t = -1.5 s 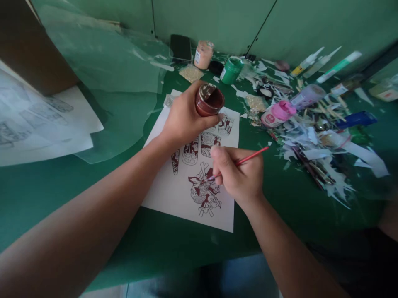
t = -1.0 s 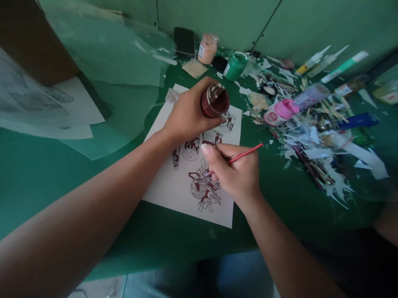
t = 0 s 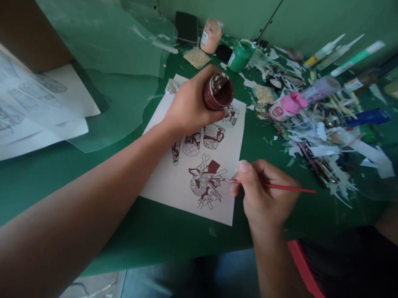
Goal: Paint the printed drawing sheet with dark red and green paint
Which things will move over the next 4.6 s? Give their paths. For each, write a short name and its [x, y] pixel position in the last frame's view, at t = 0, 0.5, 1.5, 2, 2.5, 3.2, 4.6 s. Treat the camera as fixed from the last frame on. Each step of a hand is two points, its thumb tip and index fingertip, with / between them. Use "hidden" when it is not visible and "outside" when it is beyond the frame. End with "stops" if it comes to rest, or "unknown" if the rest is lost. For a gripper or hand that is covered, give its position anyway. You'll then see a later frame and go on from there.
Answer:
thin red paintbrush: [269, 185] [250, 178] [245, 178] [246, 178] [271, 171] [255, 184] [284, 172]
right hand: [234, 159]/[238, 185] [221, 158]/[233, 184] [215, 161]/[227, 184] [217, 160]/[227, 184] [251, 150]/[246, 165] [225, 161]/[232, 186] [273, 144]/[265, 170]

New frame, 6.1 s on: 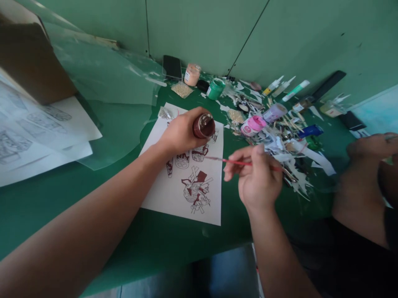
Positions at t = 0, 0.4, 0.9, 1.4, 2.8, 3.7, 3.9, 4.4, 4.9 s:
dark red paint jar: [204, 127] [204, 126] [203, 126] [204, 127] [207, 137] [207, 133] stops
thin red paintbrush: [244, 164] [231, 185] [228, 185] [232, 190] [259, 163] [230, 185] stops
left hand: [205, 141]/[211, 121] [206, 139]/[209, 119] [205, 139]/[208, 119] [205, 139]/[208, 118] [202, 147]/[214, 129] [203, 144]/[214, 124] stops
right hand: [252, 141]/[232, 154] [215, 168]/[217, 189] [212, 170]/[214, 191] [217, 172]/[216, 194] [261, 142]/[241, 158] [211, 168]/[215, 190] stops

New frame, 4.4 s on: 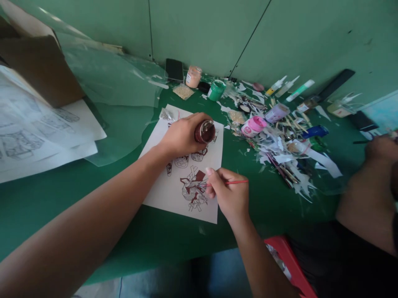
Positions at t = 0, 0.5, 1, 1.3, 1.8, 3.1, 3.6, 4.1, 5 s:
thin red paintbrush: [224, 183] [224, 182] [223, 182] [224, 181] [226, 182] [247, 163] [229, 181] stops
right hand: [207, 167]/[209, 188] [207, 167]/[210, 187] [206, 168]/[210, 187] [206, 168]/[210, 187] [208, 166]/[210, 186] [245, 141]/[232, 162] [210, 165]/[213, 184] stops

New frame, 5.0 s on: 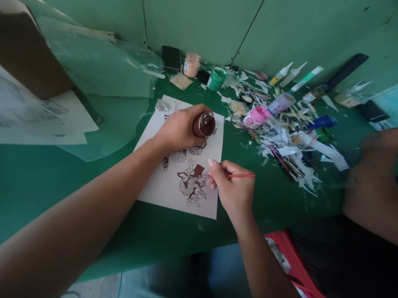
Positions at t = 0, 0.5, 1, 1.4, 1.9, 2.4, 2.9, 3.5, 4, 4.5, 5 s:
dark red paint jar: [204, 124] [204, 125] [204, 127] [205, 126] [205, 125] [205, 125] [204, 125] [205, 125] [198, 123] [158, 128] [171, 147]
thin red paintbrush: [229, 175] [227, 176] [243, 133] [244, 169] [229, 175] [231, 175] [229, 175] [230, 176] [237, 169] [239, 171] [217, 140]
left hand: [202, 138]/[211, 116] [202, 138]/[210, 116] [200, 139]/[210, 118] [201, 138]/[211, 117] [202, 138]/[211, 116] [202, 139]/[211, 116] [202, 139]/[211, 117] [202, 139]/[210, 117] [200, 135]/[208, 112] [177, 141]/[163, 109] [178, 165]/[170, 131]
right hand: [209, 159]/[212, 181] [208, 161]/[211, 180] [242, 111]/[231, 131] [234, 148]/[222, 165] [206, 159]/[209, 179] [211, 159]/[211, 179] [208, 160]/[208, 178] [211, 160]/[210, 179] [227, 151]/[222, 172] [245, 155]/[228, 175] [212, 123]/[208, 151]

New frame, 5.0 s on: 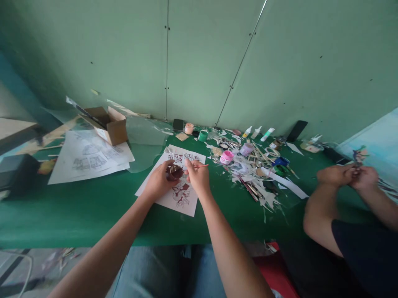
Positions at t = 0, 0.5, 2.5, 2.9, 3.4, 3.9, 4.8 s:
dark red paint jar: [174, 172] [173, 172] [208, 166] stops
thin red paintbrush: [195, 167] [187, 171] [218, 159] stops
right hand: [186, 158]/[188, 170] [186, 178]/[188, 169] [216, 180]/[215, 183] stops

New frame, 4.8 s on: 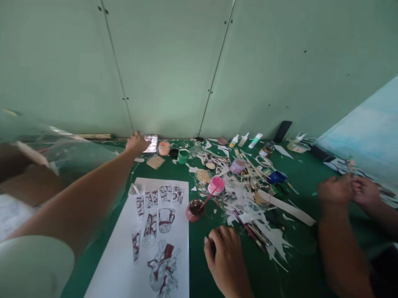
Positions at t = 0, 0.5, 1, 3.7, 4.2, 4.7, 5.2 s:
dark red paint jar: [195, 210] [195, 210] [195, 210] [195, 210] [195, 210] [195, 210] [187, 204]
black smartphone: [150, 143] [152, 143] hidden hidden hidden [149, 133] [149, 133]
left hand: [151, 142]/[140, 134] [163, 144]/[147, 131] unknown
right hand: [211, 237]/[209, 244] [211, 236]/[209, 241] [216, 258]/[212, 259] unknown

